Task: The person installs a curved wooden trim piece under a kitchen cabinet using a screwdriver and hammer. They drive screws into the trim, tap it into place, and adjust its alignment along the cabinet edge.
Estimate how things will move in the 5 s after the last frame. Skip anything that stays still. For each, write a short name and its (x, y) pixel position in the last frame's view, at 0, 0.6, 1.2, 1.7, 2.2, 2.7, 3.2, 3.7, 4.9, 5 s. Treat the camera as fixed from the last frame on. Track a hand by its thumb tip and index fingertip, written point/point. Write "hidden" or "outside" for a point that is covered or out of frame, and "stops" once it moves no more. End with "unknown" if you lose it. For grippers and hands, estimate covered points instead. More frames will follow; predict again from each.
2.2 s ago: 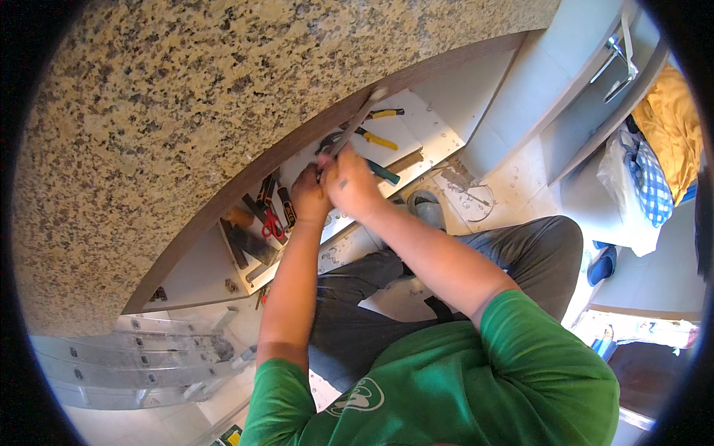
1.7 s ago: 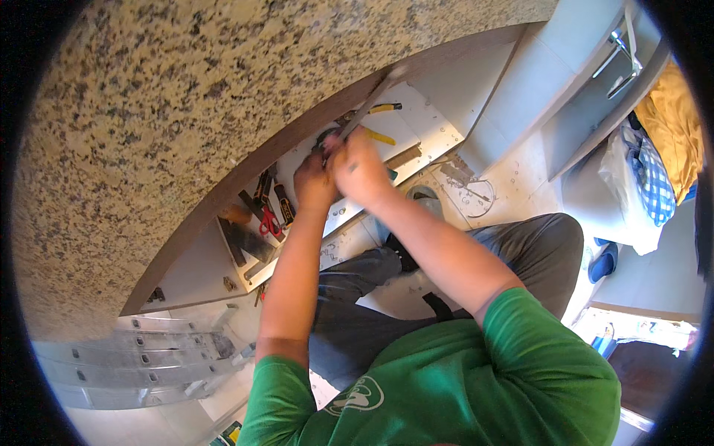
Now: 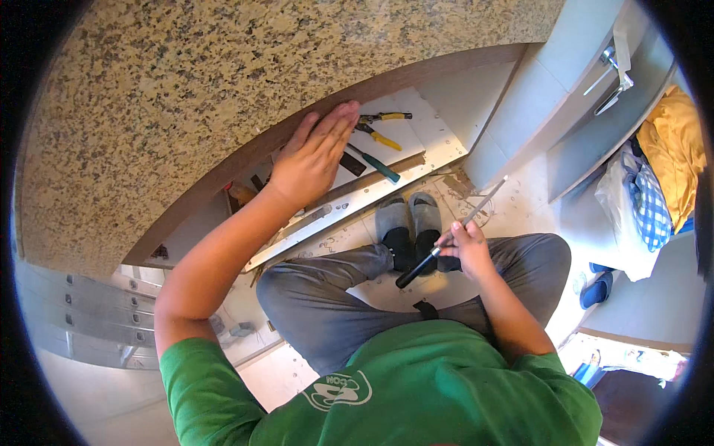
metal file with black handle: (453, 235) (458, 228) (366, 146) (323, 140) (343, 130) (350, 127) (367, 120) (382, 110) (404, 119) (404, 122)
left hand: (340, 153)/(356, 116) (402, 160)/(414, 138) (353, 196)/(343, 183) (305, 178)/(297, 171) (323, 167)/(310, 160) (328, 163)/(315, 158) (347, 150)/(333, 147) (358, 146)/(344, 144) (378, 153)/(367, 147) (375, 158)/(366, 154)
right hand: (455, 220)/(450, 224) (453, 220)/(448, 225) (374, 140)/(349, 154) (319, 142)/(302, 156) (344, 125)/(322, 142) (355, 119)/(333, 135) (384, 105)/(353, 122) (396, 98)/(368, 115) (418, 111)/(385, 126) (416, 116)/(383, 132)

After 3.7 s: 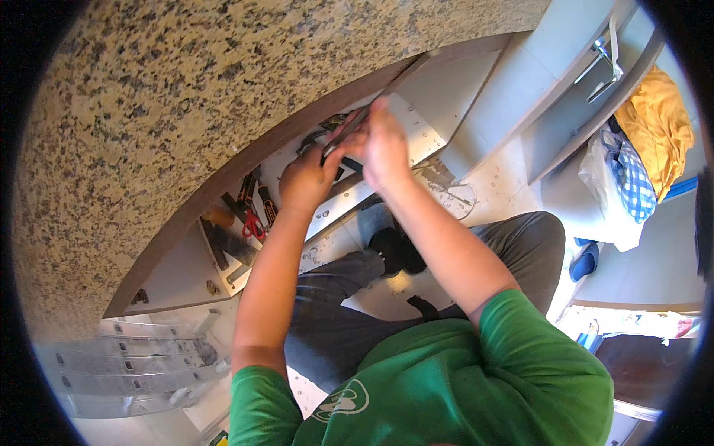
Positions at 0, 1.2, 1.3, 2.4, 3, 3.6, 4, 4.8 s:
metal file with black handle: (364, 113) (387, 121) (386, 124) (390, 99) (366, 112) (380, 102) (388, 106) (397, 89)
left hand: (339, 154)/(321, 153) (360, 159)/(347, 154) (357, 165)/(345, 161) (352, 133)/(344, 129) (339, 149)/(331, 132) (350, 139)/(338, 126) (358, 143)/(347, 132) (363, 128)/(355, 112)
right hand: (382, 98)/(350, 120) (405, 111)/(369, 130) (402, 116)/(366, 136) (399, 99)/(370, 109) (380, 107)/(346, 124) (392, 100)/(363, 109) (407, 103)/(372, 115) (408, 91)/(385, 103)

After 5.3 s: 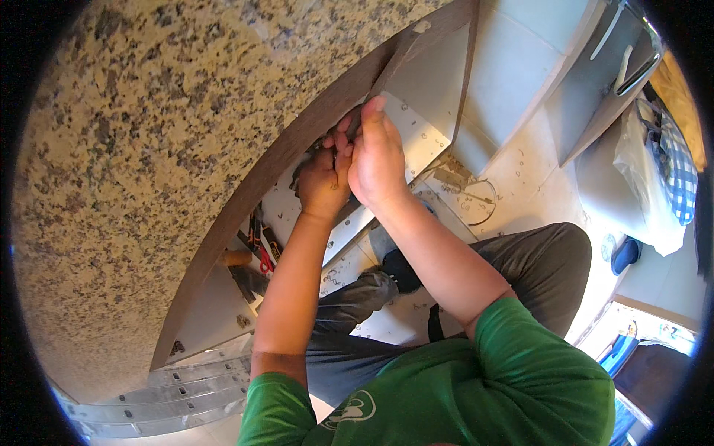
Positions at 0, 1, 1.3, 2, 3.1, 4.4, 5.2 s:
metal file with black handle: (371, 96) (380, 86) (400, 72) (363, 111) (328, 159) (480, 271) (480, 283)
left hand: (343, 150)/(334, 142) (355, 138)/(345, 127) (369, 126)/(352, 110) (360, 154)/(347, 140) (324, 206)/(317, 193) (303, 164)/(336, 118) (204, 301)/(201, 266)
right hand: (374, 105)/(347, 123) (396, 90)/(360, 111) (406, 77)/(373, 93) (363, 110)/(342, 139) (341, 160)/(319, 190) (470, 240)/(464, 258) (462, 271)/(462, 276)

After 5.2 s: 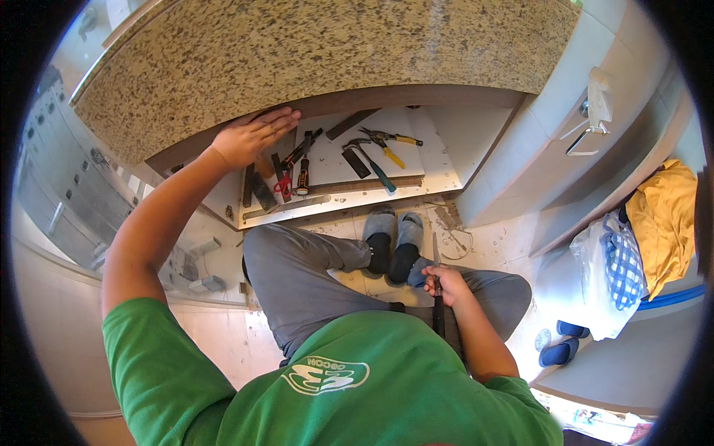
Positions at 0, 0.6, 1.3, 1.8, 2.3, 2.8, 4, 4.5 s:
metal file with black handle: (437, 285) (426, 284) (433, 296) (433, 293) (426, 288) (426, 288) (423, 286) (429, 265)
left hand: (262, 145)/(293, 120) (318, 203)/(319, 223) (292, 121)/(303, 120) (330, 116)/(337, 115) (352, 111)/(341, 105) (398, 105)/(388, 98) (418, 113)/(408, 103) (384, 213)/(382, 222)
right hand: (428, 268)/(426, 273) (417, 278)/(413, 277) (423, 286)/(419, 286) (424, 285)/(420, 286) (417, 285)/(414, 286) (419, 286)/(415, 287) (417, 284)/(413, 285) (428, 244)/(421, 253)

